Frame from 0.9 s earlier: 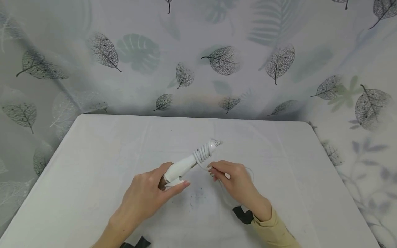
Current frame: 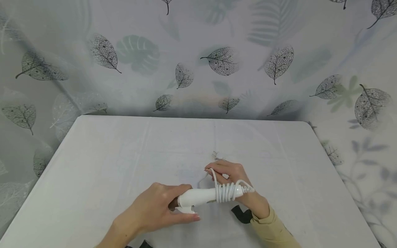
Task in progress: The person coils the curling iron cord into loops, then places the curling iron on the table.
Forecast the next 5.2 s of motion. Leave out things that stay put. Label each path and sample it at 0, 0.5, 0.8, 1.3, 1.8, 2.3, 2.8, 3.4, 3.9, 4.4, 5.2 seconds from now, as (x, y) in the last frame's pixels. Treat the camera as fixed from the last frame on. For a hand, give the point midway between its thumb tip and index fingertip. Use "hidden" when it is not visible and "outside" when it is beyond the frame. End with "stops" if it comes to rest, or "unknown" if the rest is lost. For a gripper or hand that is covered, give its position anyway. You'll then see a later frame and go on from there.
white curling iron with cord: (190, 198) (190, 202) (189, 202) (185, 195) (180, 190) (174, 178) (173, 176) (181, 184) (187, 199) (187, 205) (186, 205)
left hand: (196, 209) (193, 215) (190, 213) (189, 207) (181, 200) (179, 186) (177, 186) (186, 197) (190, 210) (191, 218) (189, 217)
right hand: (210, 172) (216, 169) (220, 171) (215, 179) (209, 183) (207, 188) (206, 196) (208, 184) (207, 177) (212, 172) (218, 167)

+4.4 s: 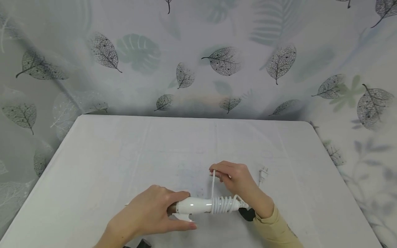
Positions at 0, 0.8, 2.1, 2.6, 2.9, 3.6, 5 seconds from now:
white curling iron with cord: (188, 206) (187, 206) (175, 177) (173, 170) (174, 170) (184, 182) (193, 207)
left hand: (192, 219) (190, 218) (180, 188) (178, 179) (180, 178) (191, 191) (198, 219)
right hand: (213, 173) (220, 168) (213, 182) (211, 182) (212, 181) (219, 176) (219, 170)

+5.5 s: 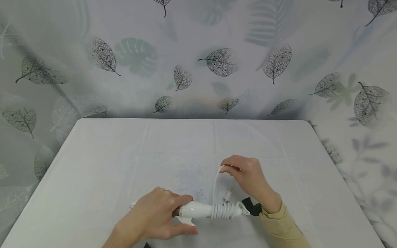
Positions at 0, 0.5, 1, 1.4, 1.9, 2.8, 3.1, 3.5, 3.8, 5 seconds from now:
white curling iron with cord: (191, 209) (189, 207) (188, 204) (185, 196) (175, 181) (171, 172) (178, 177) (185, 185) (186, 189) (192, 209)
left hand: (195, 222) (189, 220) (189, 218) (188, 208) (180, 191) (178, 179) (185, 185) (191, 196) (191, 201) (195, 222)
right hand: (222, 170) (223, 174) (214, 183) (210, 189) (209, 187) (209, 192) (210, 192) (216, 182) (221, 176) (219, 172)

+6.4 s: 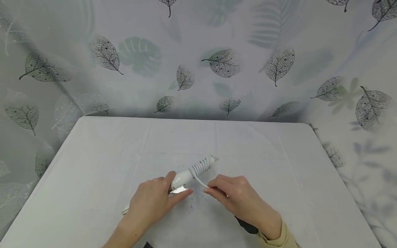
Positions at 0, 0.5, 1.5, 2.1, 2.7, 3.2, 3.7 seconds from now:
white curling iron with cord: (179, 180) (177, 174) (191, 197) (194, 211) (192, 208) (192, 199) (191, 192)
left hand: (181, 191) (182, 184) (196, 210) (196, 226) (195, 220) (196, 206) (194, 196)
right hand: (208, 193) (207, 192) (207, 189) (215, 197) (216, 195) (218, 187) (216, 181)

